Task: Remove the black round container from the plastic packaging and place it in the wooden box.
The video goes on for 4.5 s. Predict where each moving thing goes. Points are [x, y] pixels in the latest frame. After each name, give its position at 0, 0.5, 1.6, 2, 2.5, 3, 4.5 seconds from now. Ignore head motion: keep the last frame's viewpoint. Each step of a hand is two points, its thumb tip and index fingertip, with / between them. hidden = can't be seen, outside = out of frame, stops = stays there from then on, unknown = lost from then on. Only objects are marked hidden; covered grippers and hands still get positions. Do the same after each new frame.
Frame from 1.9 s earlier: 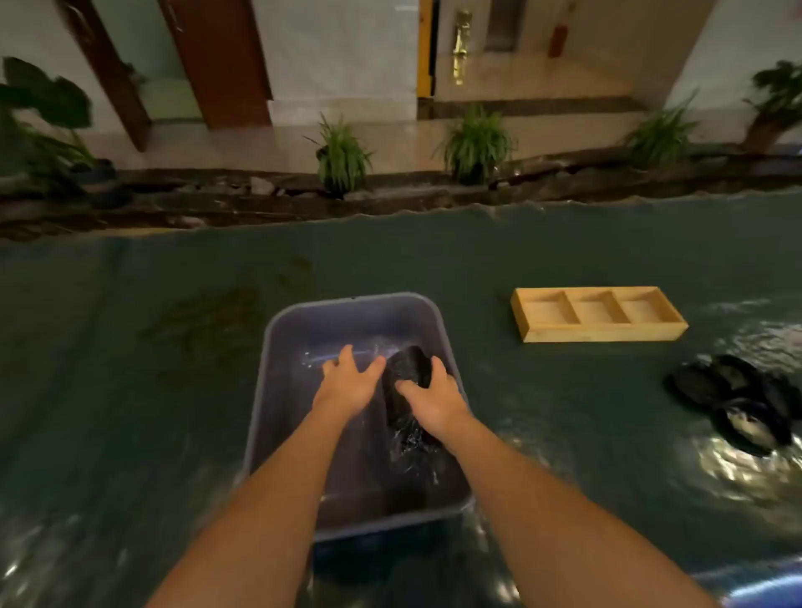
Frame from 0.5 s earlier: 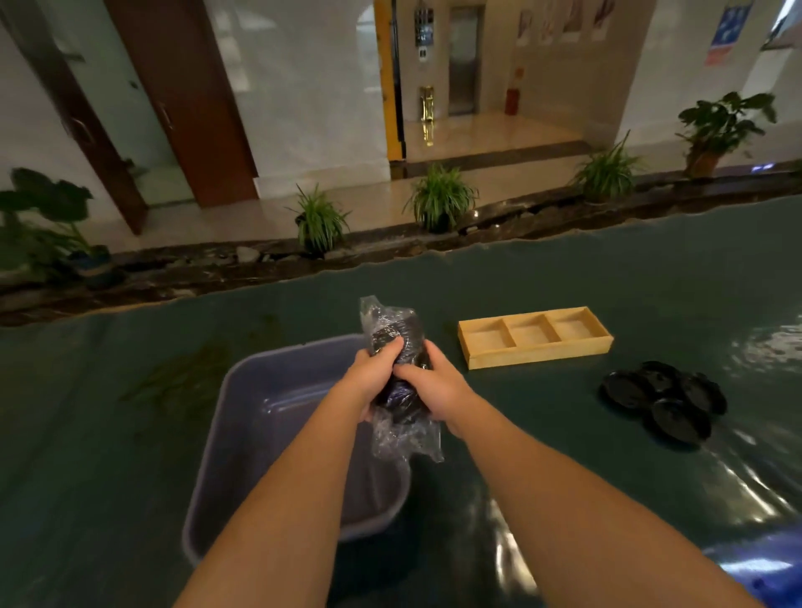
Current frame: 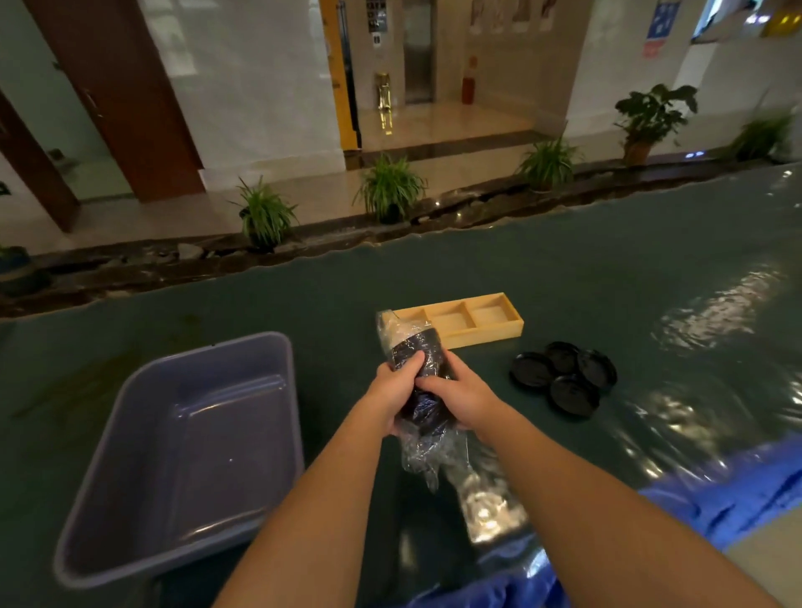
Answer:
clear plastic wrap: [421, 401] [468, 416] [439, 429] [438, 429] [423, 437] [418, 435] [434, 422]
stack of black lids: [415, 351] [457, 378] [419, 388] [405, 395] [380, 401] [383, 399] [445, 383]
stack of black lids: [421, 382] [465, 403] [425, 418] [414, 423] [387, 430] [391, 426] [454, 410]
stack of black lids: [427, 415] [471, 429] [431, 448] [423, 453] [394, 461] [400, 452] [462, 437]
left hand: [425, 353]/[408, 370] [468, 375]/[448, 393] [417, 387]/[380, 399] [435, 416]/[383, 395] [381, 428]/[370, 427] [363, 417]/[368, 435] [407, 378]/[390, 359]
right hand: [414, 382]/[420, 352] [461, 402]/[470, 373] [440, 408]/[433, 400] [468, 411]/[466, 412] [474, 427]/[476, 442] [476, 429]/[473, 441] [489, 416]/[486, 431]

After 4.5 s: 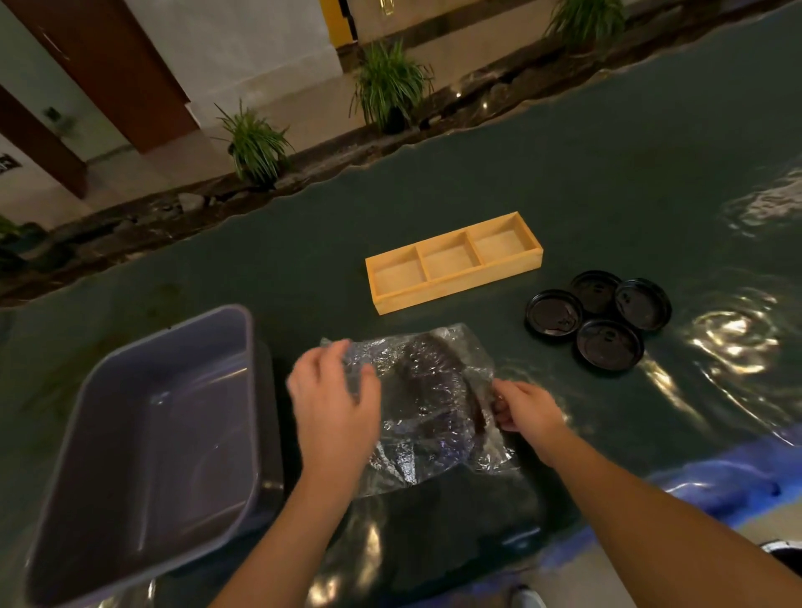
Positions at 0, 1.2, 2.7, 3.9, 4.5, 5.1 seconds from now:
clear plastic wrap: [416, 407] [405, 422] [405, 416] [390, 404] [391, 411] [394, 418]
stack of black lids: [429, 356] [434, 360] [441, 352] [453, 343] [417, 251] [395, 270]
left hand: [365, 367]/[344, 342] [402, 395]/[401, 370] [448, 372]/[415, 348] [444, 373]/[414, 347] [443, 372]/[418, 348] [445, 374]/[423, 352]
right hand: [494, 384]/[491, 401] [488, 391]/[477, 370] [450, 341]/[446, 338] [457, 347]/[461, 336] [408, 253]/[421, 243] [388, 283]/[387, 279]

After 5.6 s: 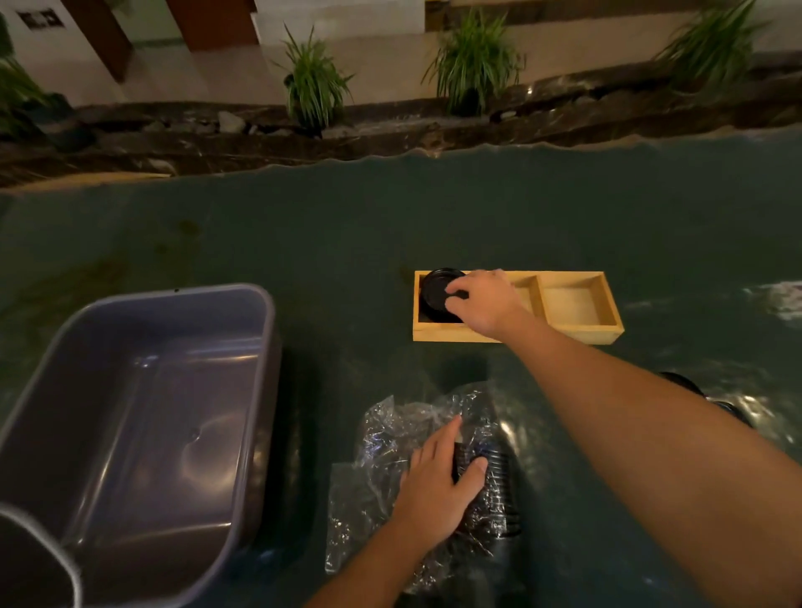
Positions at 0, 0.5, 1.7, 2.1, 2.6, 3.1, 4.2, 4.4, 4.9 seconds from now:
stack of black lids: [482, 469] [484, 477] [479, 462] [480, 458] [515, 440] [529, 288] [514, 294] stops
stack of black lids: [487, 513] [482, 526] [475, 525] [475, 524] [472, 512] [471, 523] [472, 518] [477, 516] [477, 512]
left hand: [487, 458]/[461, 411] [485, 458]/[463, 413] [483, 490]/[462, 428] [475, 477]/[457, 424] [472, 475]/[450, 422] [474, 480]/[454, 422] [470, 473]/[456, 426] [471, 473]/[458, 431] [467, 469]/[458, 433]
right hand: [451, 297]/[447, 292] [518, 466]/[502, 442] [497, 460]/[496, 423] [501, 493]/[498, 424] [528, 459]/[529, 429] [520, 302]/[540, 278] [519, 368]/[522, 344] [518, 491]/[510, 487] [472, 579]/[493, 468]

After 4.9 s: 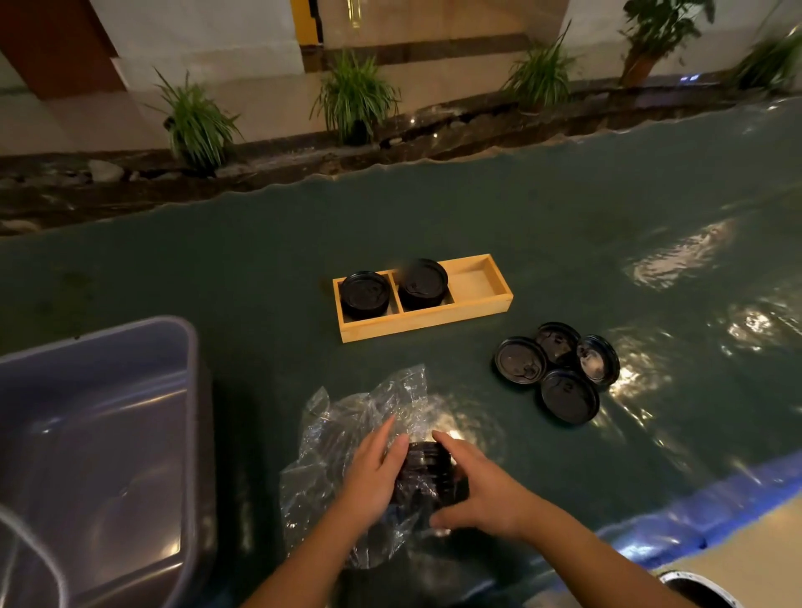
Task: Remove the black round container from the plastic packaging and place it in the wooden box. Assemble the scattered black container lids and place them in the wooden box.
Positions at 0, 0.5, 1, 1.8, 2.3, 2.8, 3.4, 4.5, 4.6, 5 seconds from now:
clear plastic wrap: [357, 461] [356, 461] [361, 458] [370, 444] stops
stack of black lids: [426, 474] [429, 470] [473, 407] [474, 279] stops
black round lid: [569, 396] [569, 396] [569, 396] [569, 396] [569, 396] [576, 390] [591, 393] [591, 355] [585, 356] [562, 359]
left hand: [408, 433]/[397, 410] [407, 435]/[399, 411] [426, 439]/[403, 411] [429, 445]/[406, 416] [430, 426]/[410, 412] [450, 457]/[406, 416] [488, 410]/[454, 383] [547, 325]/[567, 336] [537, 323]/[563, 335] [512, 322]/[544, 336]
right hand: [430, 524]/[431, 430] [431, 495]/[434, 472] [479, 412]/[475, 400] [459, 289]/[462, 281] [481, 285]/[475, 283] [580, 385]/[587, 377] [580, 405]/[590, 386] [620, 357]/[636, 365] [618, 362]/[633, 367] [632, 365]/[633, 372]

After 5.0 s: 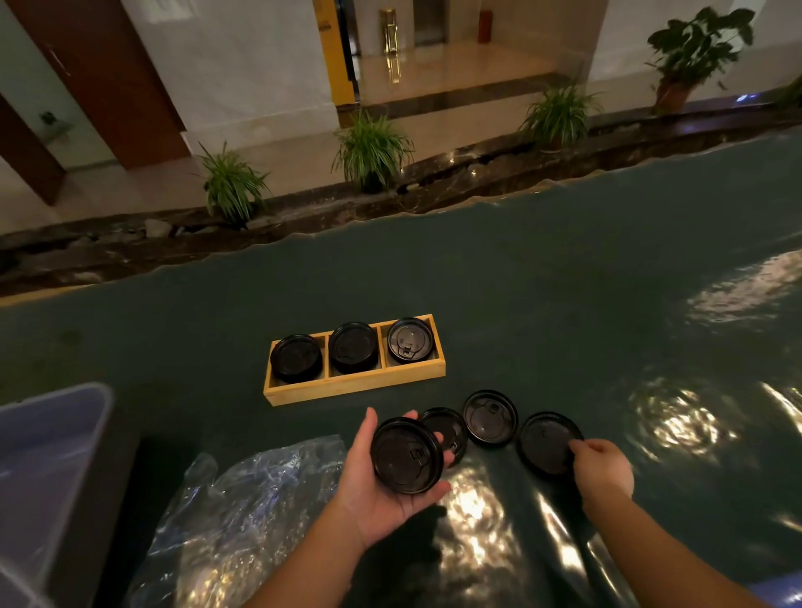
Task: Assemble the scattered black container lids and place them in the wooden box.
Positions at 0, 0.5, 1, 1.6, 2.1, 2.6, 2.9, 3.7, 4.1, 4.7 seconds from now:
black round lid: [406, 455] [415, 465] [415, 470] [390, 457] [395, 454] [399, 456] [402, 457] [381, 455] [374, 452] [389, 435]
black round lid: [550, 444] [433, 461] [415, 465] [390, 455] [395, 454] [398, 455] [401, 457] [381, 457] [374, 454] [390, 433]
black round lid: [490, 417] [490, 417] [490, 417] [491, 409] [499, 418] [446, 392] [404, 451] [381, 452] [374, 449] [390, 429]
black round lid: [444, 434] [444, 434] [444, 434] [444, 434] [444, 434] [444, 434] [441, 435] [435, 439] [434, 437] [391, 412]
left hand: [382, 406]/[429, 418] [398, 413]/[453, 438] [406, 423]/[439, 429] [374, 413]/[413, 417] [381, 413]/[417, 418] [376, 411]/[424, 425] [374, 412]/[434, 433] [364, 414]/[405, 416] [356, 415]/[398, 415] [363, 395]/[420, 406]
right hand: [572, 445]/[575, 453] [453, 457]/[451, 446] [456, 428]/[458, 435] [505, 426]/[523, 423] [519, 419]/[527, 431] [463, 399]/[455, 396] [422, 428]/[407, 423] [438, 457]/[436, 437] [434, 462]/[431, 440] [404, 443]/[390, 427]

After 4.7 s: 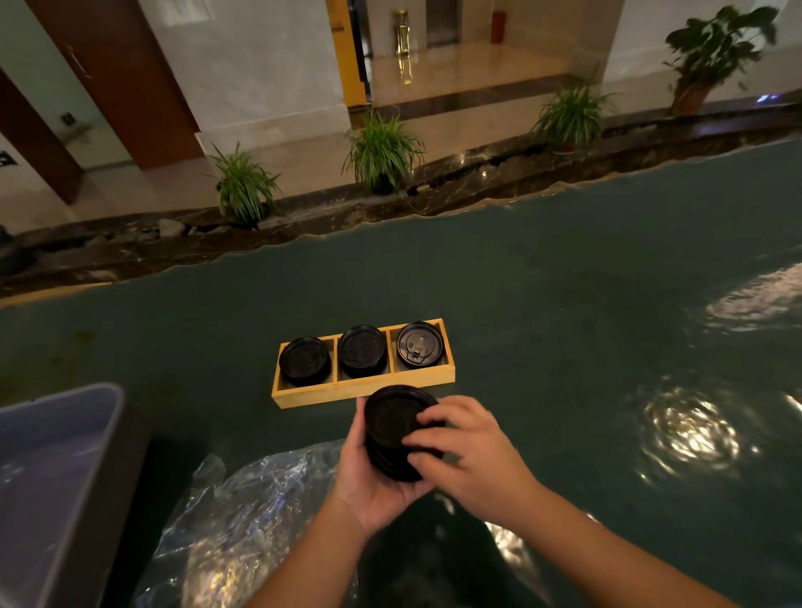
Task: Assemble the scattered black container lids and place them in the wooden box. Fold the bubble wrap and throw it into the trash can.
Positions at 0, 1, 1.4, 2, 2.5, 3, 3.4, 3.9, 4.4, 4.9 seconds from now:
clear plastic wrap: [248, 532] [248, 532] [248, 532] [248, 532] [248, 532] [248, 532] [248, 532] [248, 532] [248, 532] [225, 489]
black round lid: [400, 445] [416, 435] [434, 420] [421, 394] [440, 367] [425, 340] [421, 344] stops
black round lid: [400, 441] [417, 433] [434, 418] [420, 392] [438, 365] [424, 338] [420, 343] stops
black round lid: [400, 438] [419, 432] [434, 417] [420, 390] [437, 363] [423, 336] stops
black round lid: [401, 420] [421, 431] [434, 414] [419, 387] [436, 360] [421, 333] stops
left hand: [373, 401]/[431, 414] [398, 391]/[446, 411] [432, 423]/[435, 391] [359, 370]/[348, 355] [286, 382]/[260, 357] [288, 389]/[274, 364] [288, 389]/[274, 363] [288, 387]/[272, 364] [232, 461]/[215, 465] [176, 465]/[167, 476]
right hand: [414, 453]/[400, 436] [409, 484]/[414, 378] [426, 436]/[444, 364] [425, 394]/[425, 359] [443, 367]/[442, 341] [431, 340]/[427, 315] [426, 337]/[420, 314] [424, 335]/[426, 307] [437, 363]/[442, 342] [367, 376]/[364, 356]

